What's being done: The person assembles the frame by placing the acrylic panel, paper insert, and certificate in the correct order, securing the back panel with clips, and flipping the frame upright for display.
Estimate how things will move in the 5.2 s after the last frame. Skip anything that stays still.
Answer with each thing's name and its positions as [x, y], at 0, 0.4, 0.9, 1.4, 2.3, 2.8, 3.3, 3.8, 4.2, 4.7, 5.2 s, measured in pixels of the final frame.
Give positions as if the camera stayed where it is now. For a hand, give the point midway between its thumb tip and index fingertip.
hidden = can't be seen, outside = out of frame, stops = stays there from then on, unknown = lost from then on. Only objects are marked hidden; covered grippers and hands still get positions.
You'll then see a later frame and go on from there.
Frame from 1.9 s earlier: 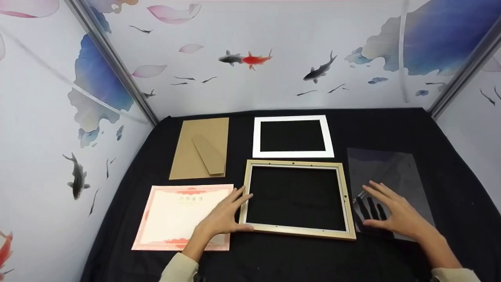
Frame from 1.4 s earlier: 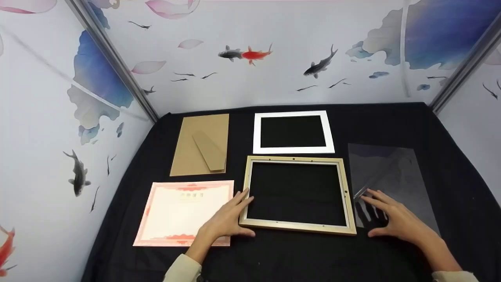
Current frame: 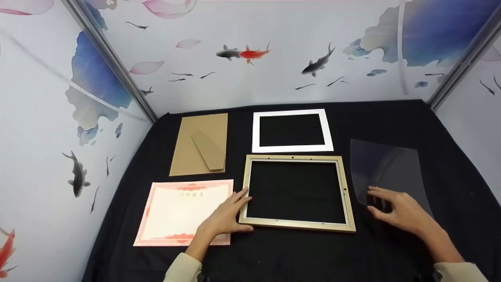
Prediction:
clear acrylic panel: [389, 179] [392, 173] [389, 158] [388, 160] [389, 154] [426, 147] [404, 155] [409, 151] [380, 155] [340, 164] [310, 176]
right hand: [370, 199] [377, 188] [388, 175] [385, 178] [393, 173] [446, 141] [461, 144] [474, 141] [436, 141] [386, 145] [354, 152]

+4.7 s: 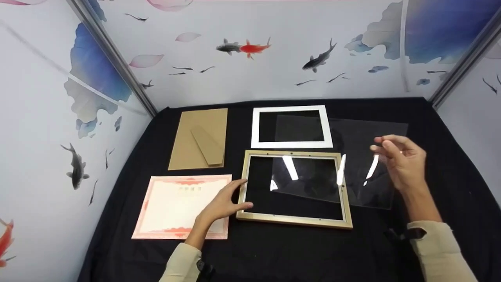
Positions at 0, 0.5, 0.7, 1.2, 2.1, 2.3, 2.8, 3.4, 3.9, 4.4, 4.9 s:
clear acrylic panel: [338, 161] [308, 172] [305, 173] [294, 171] [293, 181] [292, 181] [292, 180] [293, 186] stops
left hand: [253, 192] [257, 167] [258, 168] [252, 167] [249, 181] [248, 179] [249, 177] [249, 182] stops
right hand: [385, 142] [353, 149] [347, 151] [342, 162] [343, 176] [342, 173] [341, 173] [343, 181] stops

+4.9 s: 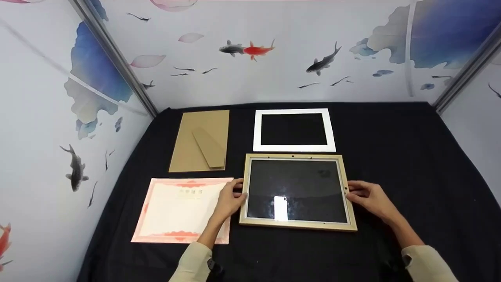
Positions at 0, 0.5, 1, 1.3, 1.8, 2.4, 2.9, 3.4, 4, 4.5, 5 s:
white paper mat insert: [294, 129] [294, 129] [294, 129] [294, 129] [294, 129] [294, 129] [293, 129] [295, 129] [305, 126] [305, 137] [298, 161]
right hand: [349, 189] [350, 170] [340, 157] [338, 152] [333, 147] [325, 148] [324, 148] [327, 147] [339, 150] [342, 164] [340, 187]

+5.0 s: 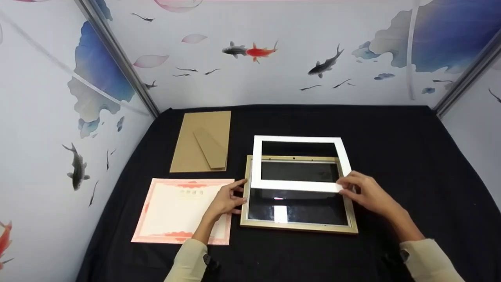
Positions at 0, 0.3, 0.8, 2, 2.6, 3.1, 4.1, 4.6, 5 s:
white paper mat insert: [300, 162] [297, 173] [303, 169] [298, 173] stops
wooden picture frame: [297, 192] [297, 192] [298, 191] [297, 175] stops
left hand: [251, 190] [251, 190] [251, 190] [250, 185] [250, 185] [251, 185] [253, 177] stops
right hand: [341, 189] [338, 199] [344, 198] [337, 200] [334, 199] [333, 198] [348, 186] stops

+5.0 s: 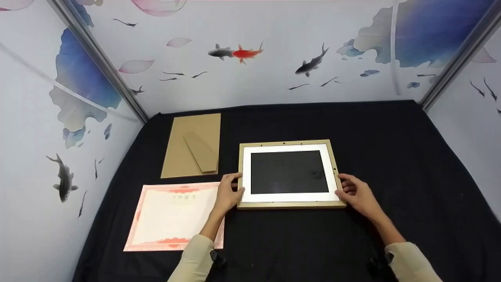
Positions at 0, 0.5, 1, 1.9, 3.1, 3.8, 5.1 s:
red-bordered certificate: [178, 215] [178, 215] [178, 215] [178, 215] [178, 215] [178, 216] [172, 198]
left hand: [246, 182] [246, 180] [244, 183] [200, 194] [145, 216] [146, 220] [130, 207]

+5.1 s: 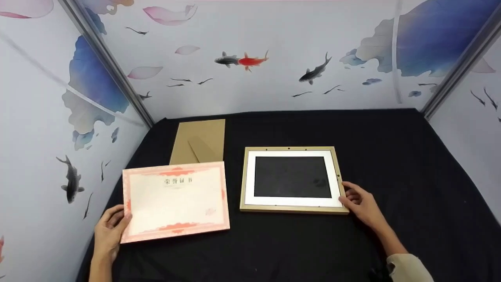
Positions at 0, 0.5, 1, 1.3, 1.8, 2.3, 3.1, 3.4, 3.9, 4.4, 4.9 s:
red-bordered certificate: [177, 201] [200, 184] [236, 172] [255, 171] [276, 170] [284, 170] [294, 172] [301, 170] [307, 165] [309, 165] [309, 162]
left hand: [135, 209] [160, 193] [197, 182] [215, 179] [235, 177] [242, 176] [247, 176] [250, 178] [272, 190] [269, 189] [267, 187]
right hand: [343, 191] [344, 192] [344, 191] [344, 191] [344, 191] [348, 174] [340, 166] [348, 164] [352, 163] stops

